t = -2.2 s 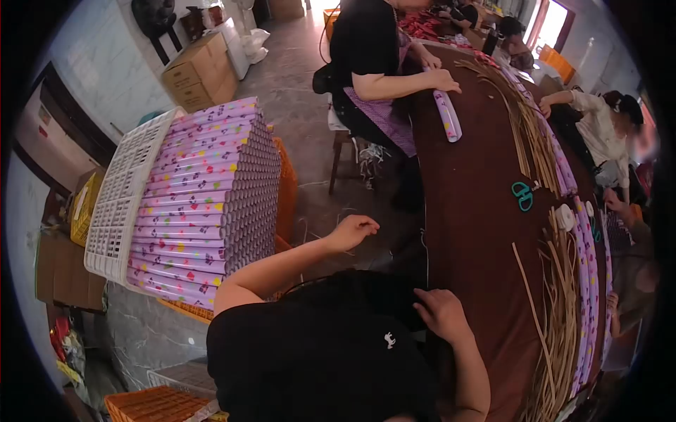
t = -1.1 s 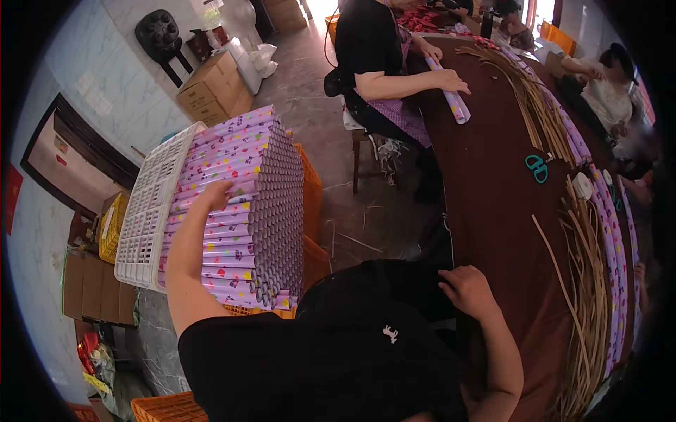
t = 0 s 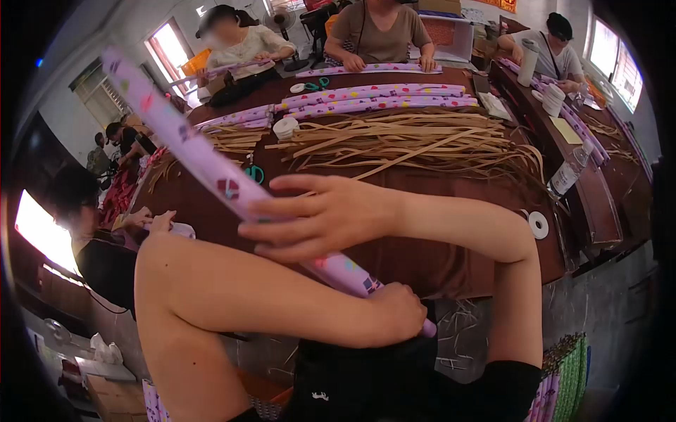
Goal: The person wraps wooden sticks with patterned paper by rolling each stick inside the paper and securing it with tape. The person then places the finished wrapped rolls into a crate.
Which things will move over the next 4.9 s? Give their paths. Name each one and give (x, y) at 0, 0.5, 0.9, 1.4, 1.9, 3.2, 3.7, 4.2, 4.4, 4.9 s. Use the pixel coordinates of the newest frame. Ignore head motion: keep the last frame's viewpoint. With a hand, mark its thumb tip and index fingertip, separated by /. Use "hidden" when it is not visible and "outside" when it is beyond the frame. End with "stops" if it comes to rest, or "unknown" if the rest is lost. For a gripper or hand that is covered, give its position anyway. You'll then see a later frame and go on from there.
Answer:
purple patterned paper roll: (259, 209) (419, 228) (418, 275) (415, 264) (430, 261) (409, 258) (374, 246) (397, 257) (400, 258) (430, 258)
left hand: (405, 325)/(404, 314) (277, 309)/(288, 303) (283, 286)/(301, 284) (322, 266)/(334, 246) (307, 260)/(309, 245) (321, 264)/(318, 250) (340, 265)/(334, 252) (337, 268)/(338, 256) (333, 263)/(338, 252) (341, 266)/(343, 247)
right hand: (301, 235)/(274, 243) (385, 231)/(384, 228) (429, 277)/(429, 269) (418, 267)/(420, 263) (421, 259)/(423, 255) (407, 268)/(418, 256) (407, 256)/(416, 239) (447, 268)/(448, 252) (448, 269)/(449, 251) (434, 266)/(440, 251)

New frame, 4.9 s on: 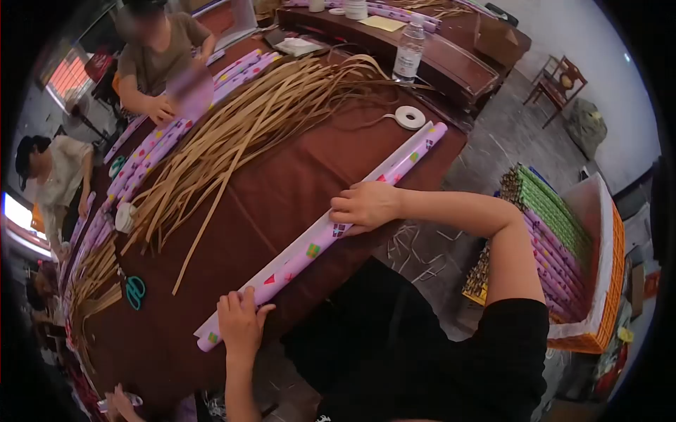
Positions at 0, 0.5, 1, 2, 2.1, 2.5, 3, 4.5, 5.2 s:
purple patterned paper roll: (334, 229) (338, 229) (336, 231) (321, 238) (318, 243) (320, 230) stops
white tape roll: (410, 117) (410, 117) (403, 116) (258, 223) (263, 204) (285, 158) (283, 182) (302, 190) (297, 192)
brown paper strip: (359, 126) (359, 126) (359, 126) (239, 196) (243, 187) (269, 174) (254, 175) (278, 175) (301, 115)
left hand: (267, 306)/(251, 290) (263, 308)/(252, 291) (266, 307)/(252, 287) (268, 311)/(250, 302) (269, 312)/(252, 301) (264, 298)/(248, 285) (250, 250)/(232, 225) (276, 189)/(280, 171) (266, 132)/(263, 131)
right hand: (345, 233)/(337, 216) (349, 238)/(338, 218) (392, 126)/(402, 114) (263, 221)/(264, 216) (261, 197)/(263, 200) (281, 138)/(271, 152) (288, 159)/(274, 175) (306, 165)/(291, 188) (298, 168)/(287, 186)

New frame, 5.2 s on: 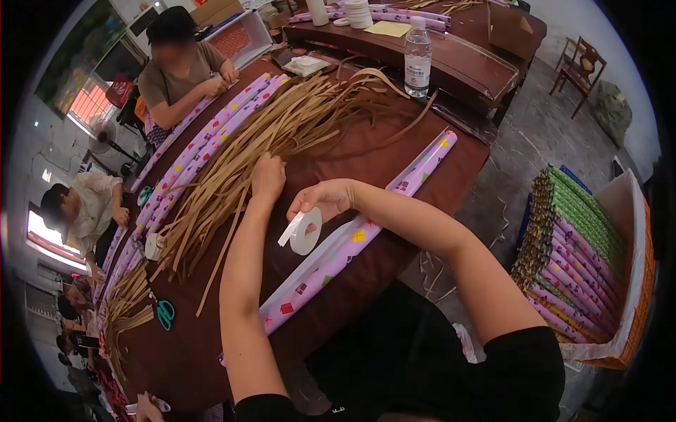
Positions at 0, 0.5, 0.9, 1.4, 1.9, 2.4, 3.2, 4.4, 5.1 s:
purple patterned paper roll: (340, 251) (342, 253) (338, 257) (334, 256) (335, 269) (333, 266) (342, 270) (332, 275) (330, 279)
white tape roll: (305, 230) (306, 227) (310, 222) (266, 244) (266, 244) (266, 244) (266, 244) (245, 264) (236, 332)
left hand: (277, 163)/(274, 162) (275, 303)/(268, 298) (288, 320)/(273, 307) (291, 322)/(276, 308) (286, 338)/(275, 323) (276, 339)/(266, 325) (289, 332)/(274, 315) (287, 331)/(265, 311) (282, 334)/(263, 317)
right hand: (300, 211)/(293, 227) (303, 205)/(290, 225) (297, 212)/(304, 224) (271, 266)/(257, 254) (360, 283)/(343, 266) (356, 266)/(343, 247) (345, 280)/(332, 262) (251, 273)/(248, 265) (222, 325)/(229, 332)

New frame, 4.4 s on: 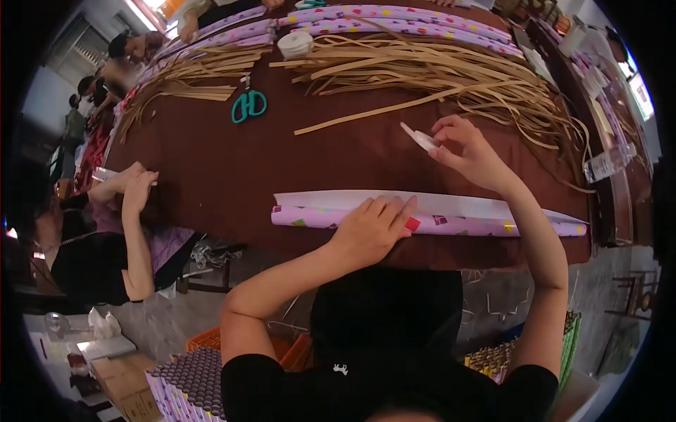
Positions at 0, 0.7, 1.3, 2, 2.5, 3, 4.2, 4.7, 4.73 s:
white tape roll: (426, 141) (347, 188) (338, 201) (347, 199) (344, 198) (350, 200) (345, 188) stops
left hand: (404, 233)/(412, 198) (400, 232)/(405, 202) (306, 213)/(304, 207) (284, 200)/(281, 195) (284, 198)/(283, 198) (280, 191)/(278, 192) (283, 188)/(277, 192) (311, 201)/(314, 192) (318, 206)/(321, 197)
right hand: (436, 156)/(437, 147) (349, 169)/(346, 182) (343, 203)/(348, 203) (333, 219)/(344, 207) (335, 215)/(333, 191) (345, 208)/(341, 200) (345, 198)/(357, 195) stops

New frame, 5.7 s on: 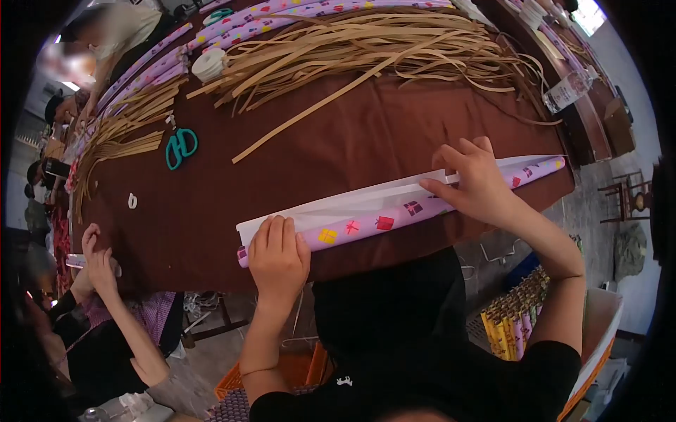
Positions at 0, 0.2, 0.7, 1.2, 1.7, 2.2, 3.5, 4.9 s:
purple patterned paper roll: (410, 205) (410, 205) (410, 202) (411, 204) (412, 203) (410, 203) (439, 195) (441, 191)
white tape roll: (450, 178) (445, 179) (449, 179) (436, 184) (427, 180) (423, 181) (523, 159) (519, 159)
left hand: (300, 237)/(289, 220) (298, 237)/(291, 222) (312, 241)/(300, 221) (311, 241)/(300, 222) (309, 239)/(298, 219) (332, 231)/(318, 210) (418, 207)/(407, 188) (401, 223)/(390, 199)
right hand: (426, 185)/(440, 171) (424, 184)/(439, 169) (424, 185)/(439, 168) (420, 180)/(434, 163) (424, 172)/(427, 165) (422, 173)/(423, 166) (503, 158)/(525, 150) (486, 162)/(506, 148)

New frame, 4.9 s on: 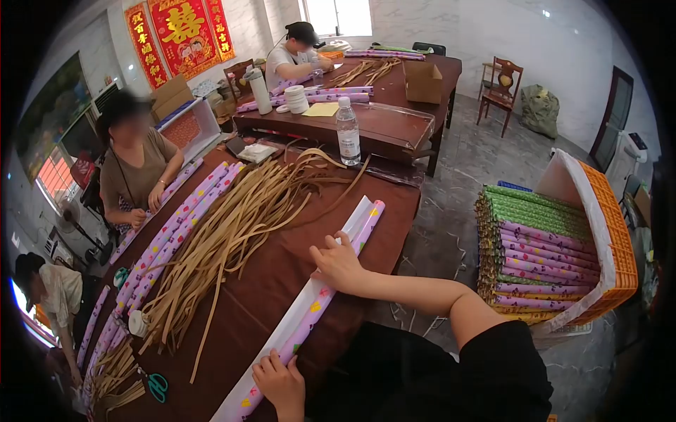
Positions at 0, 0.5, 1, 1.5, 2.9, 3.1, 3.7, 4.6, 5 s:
purple patterned paper roll: (301, 322) (289, 341) (278, 359) (278, 359) (286, 343) (284, 345) (283, 348) (282, 347) (301, 330)
white tape roll: (334, 248) (309, 282) (309, 279) (316, 268) (335, 234) (343, 240) (337, 239) (337, 241) hidden
left hand: (294, 359)/(273, 353) (279, 381)/(254, 373) (307, 326)/(297, 319) (308, 323)/(292, 320) (315, 306)/(304, 307) (314, 306)/(302, 306) (314, 306)/(301, 304) (317, 290)/(306, 299) (320, 228)/(317, 239)
right hand: (315, 276)/(317, 255) (296, 299)/(295, 293) (293, 307)/(291, 291) (308, 285)/(311, 265) (322, 250)/(325, 231) (335, 252)/(336, 234) (333, 246)/(330, 228) stops

